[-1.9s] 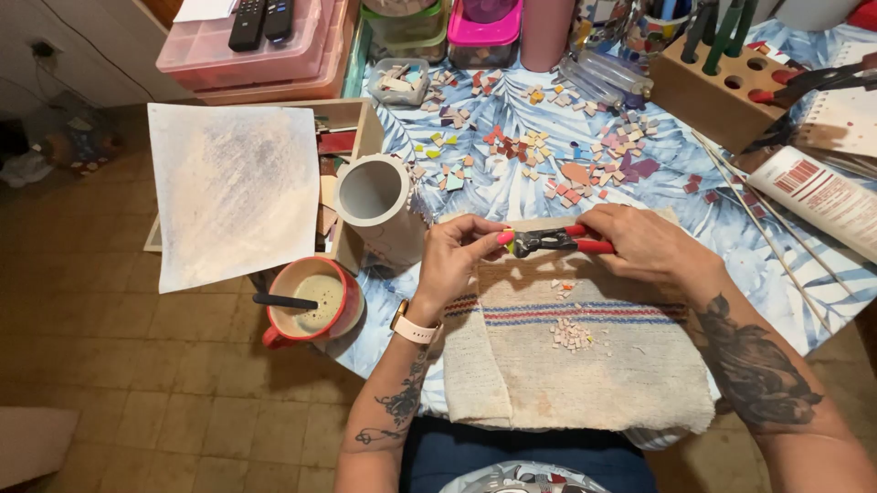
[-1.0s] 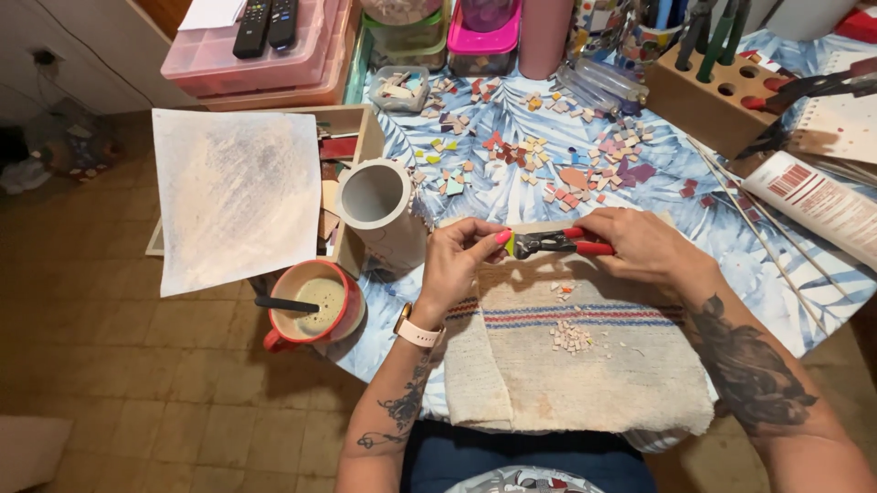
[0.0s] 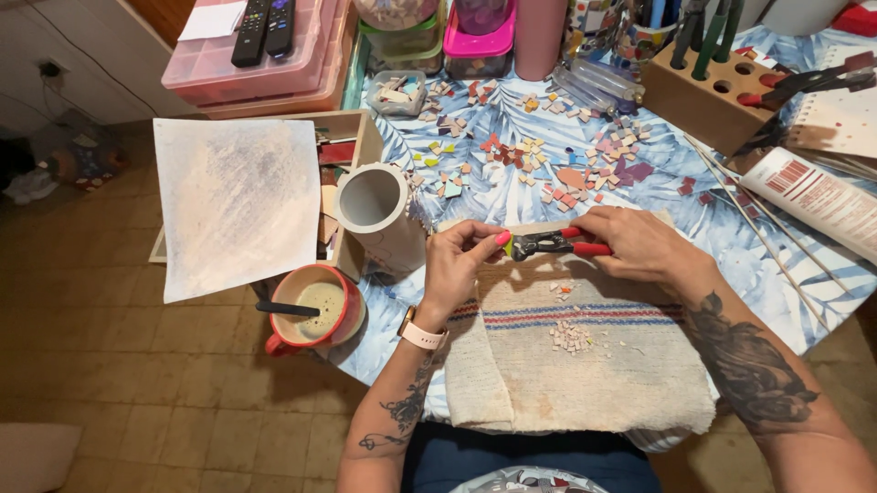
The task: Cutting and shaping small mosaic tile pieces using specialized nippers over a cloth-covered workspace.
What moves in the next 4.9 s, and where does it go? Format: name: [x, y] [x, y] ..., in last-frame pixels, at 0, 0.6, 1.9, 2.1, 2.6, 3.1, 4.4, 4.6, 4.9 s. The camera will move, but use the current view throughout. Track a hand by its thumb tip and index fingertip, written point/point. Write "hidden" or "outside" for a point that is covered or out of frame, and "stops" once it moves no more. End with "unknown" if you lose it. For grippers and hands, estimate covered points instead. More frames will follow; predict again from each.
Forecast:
small yellow-green tile piece: [508, 248] [510, 248] [506, 230] [508, 236] [511, 238] stops

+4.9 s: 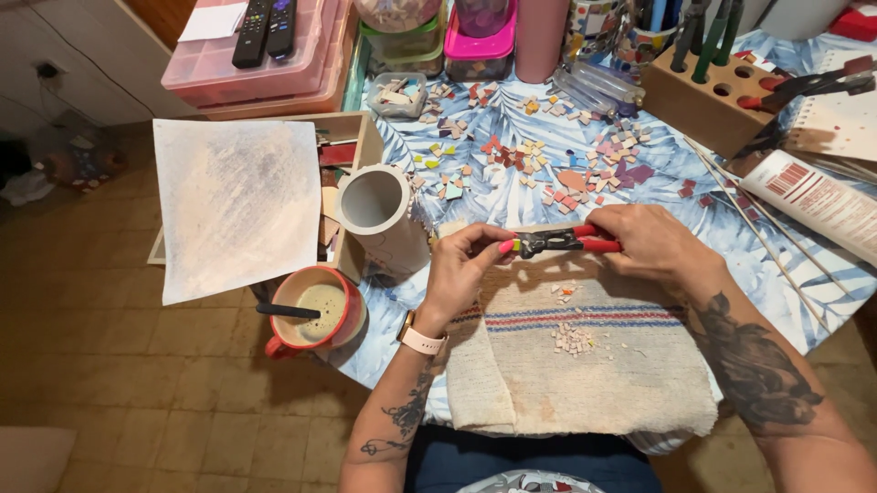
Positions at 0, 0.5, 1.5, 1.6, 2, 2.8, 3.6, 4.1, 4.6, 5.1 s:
left hand: [507, 243]/[513, 232] [507, 245]/[508, 229] [511, 239]/[508, 215] [512, 239]/[509, 215] [513, 239]/[511, 219] [511, 236]/[509, 252] stops
right hand: [594, 252]/[586, 237] [599, 253]/[591, 229] [593, 256]/[579, 226] [595, 258]/[577, 226] [596, 257]/[579, 228] [593, 258]/[579, 230] [589, 253]/[583, 223] [587, 257]/[574, 223] [585, 257]/[575, 226] [584, 256]/[577, 233]

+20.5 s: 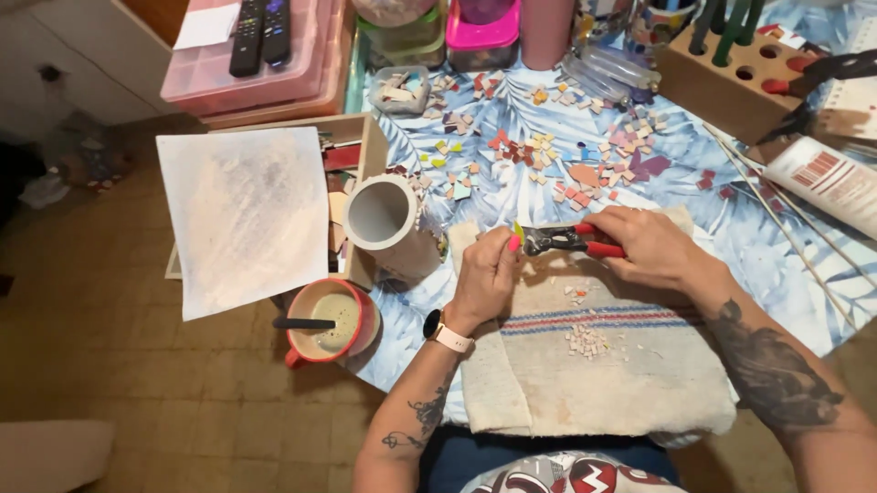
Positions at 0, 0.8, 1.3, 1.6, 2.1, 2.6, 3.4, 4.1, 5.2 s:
right hand: [603, 259]/[585, 225] [601, 261]/[582, 226] [600, 260]/[583, 227] [601, 259]/[587, 232] [595, 255]/[590, 236] [592, 253]/[582, 226] [595, 256]/[585, 232] [598, 257]/[595, 241] [603, 258]/[588, 234]

